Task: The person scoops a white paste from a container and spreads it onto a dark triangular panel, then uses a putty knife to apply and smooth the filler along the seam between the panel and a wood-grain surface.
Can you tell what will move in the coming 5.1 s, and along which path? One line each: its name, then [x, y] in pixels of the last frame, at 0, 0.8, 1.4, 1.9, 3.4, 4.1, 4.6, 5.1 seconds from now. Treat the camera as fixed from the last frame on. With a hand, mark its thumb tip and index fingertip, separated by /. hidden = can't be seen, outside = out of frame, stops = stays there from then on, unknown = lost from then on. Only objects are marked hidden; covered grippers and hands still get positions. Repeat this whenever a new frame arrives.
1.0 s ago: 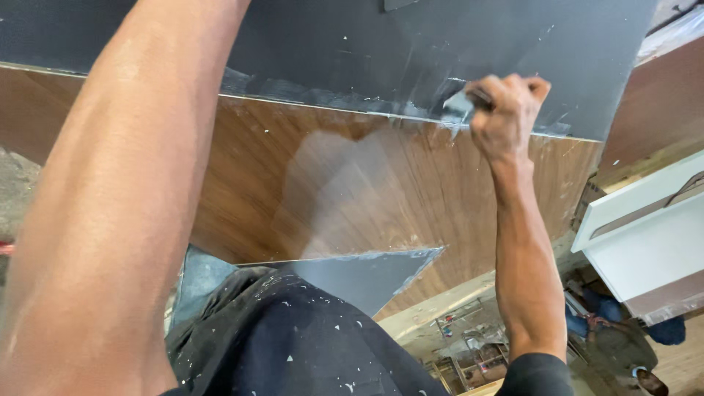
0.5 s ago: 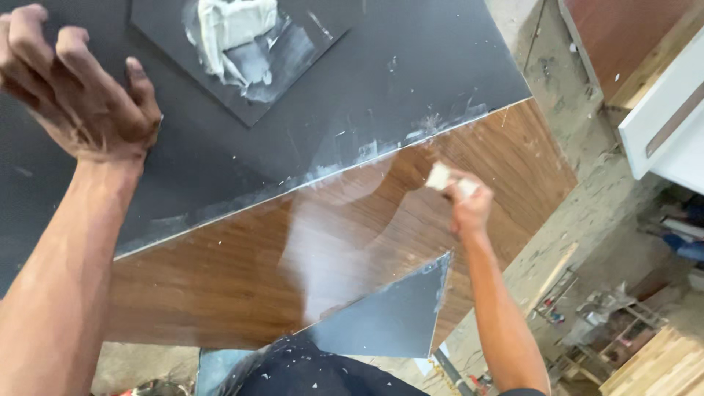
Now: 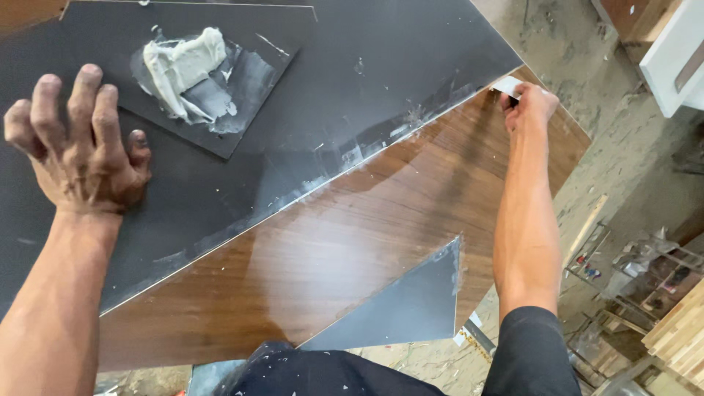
small flat putty scraper: [514, 88] [484, 105] [447, 131] [407, 158] [234, 110] [464, 141] [391, 145] [270, 117]
left hand: [129, 137]/[103, 106] [135, 140]/[119, 109] [138, 134]/[127, 101] [146, 144]/[128, 104] [176, 134]/[143, 95] [130, 126]/[105, 99] [122, 131]/[97, 97] [157, 126]/[136, 85]
right hand: [517, 70]/[525, 69] [481, 96]/[490, 88] [442, 124]/[451, 116] [405, 154]/[416, 147] [242, 139]/[233, 113] [457, 130]/[466, 122] [395, 133]/[397, 129] [267, 123]/[261, 107]

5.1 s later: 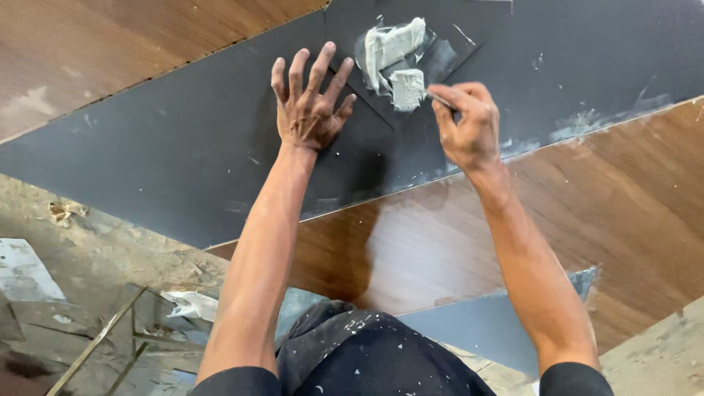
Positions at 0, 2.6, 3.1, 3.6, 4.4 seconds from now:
small flat putty scraper: [443, 100] [541, 190] [552, 174] [628, 166] [579, 164]
right hand: [438, 105]/[437, 90] [569, 195]/[539, 177] [556, 185]/[539, 164] [629, 160]/[635, 151] [576, 157]/[600, 152]

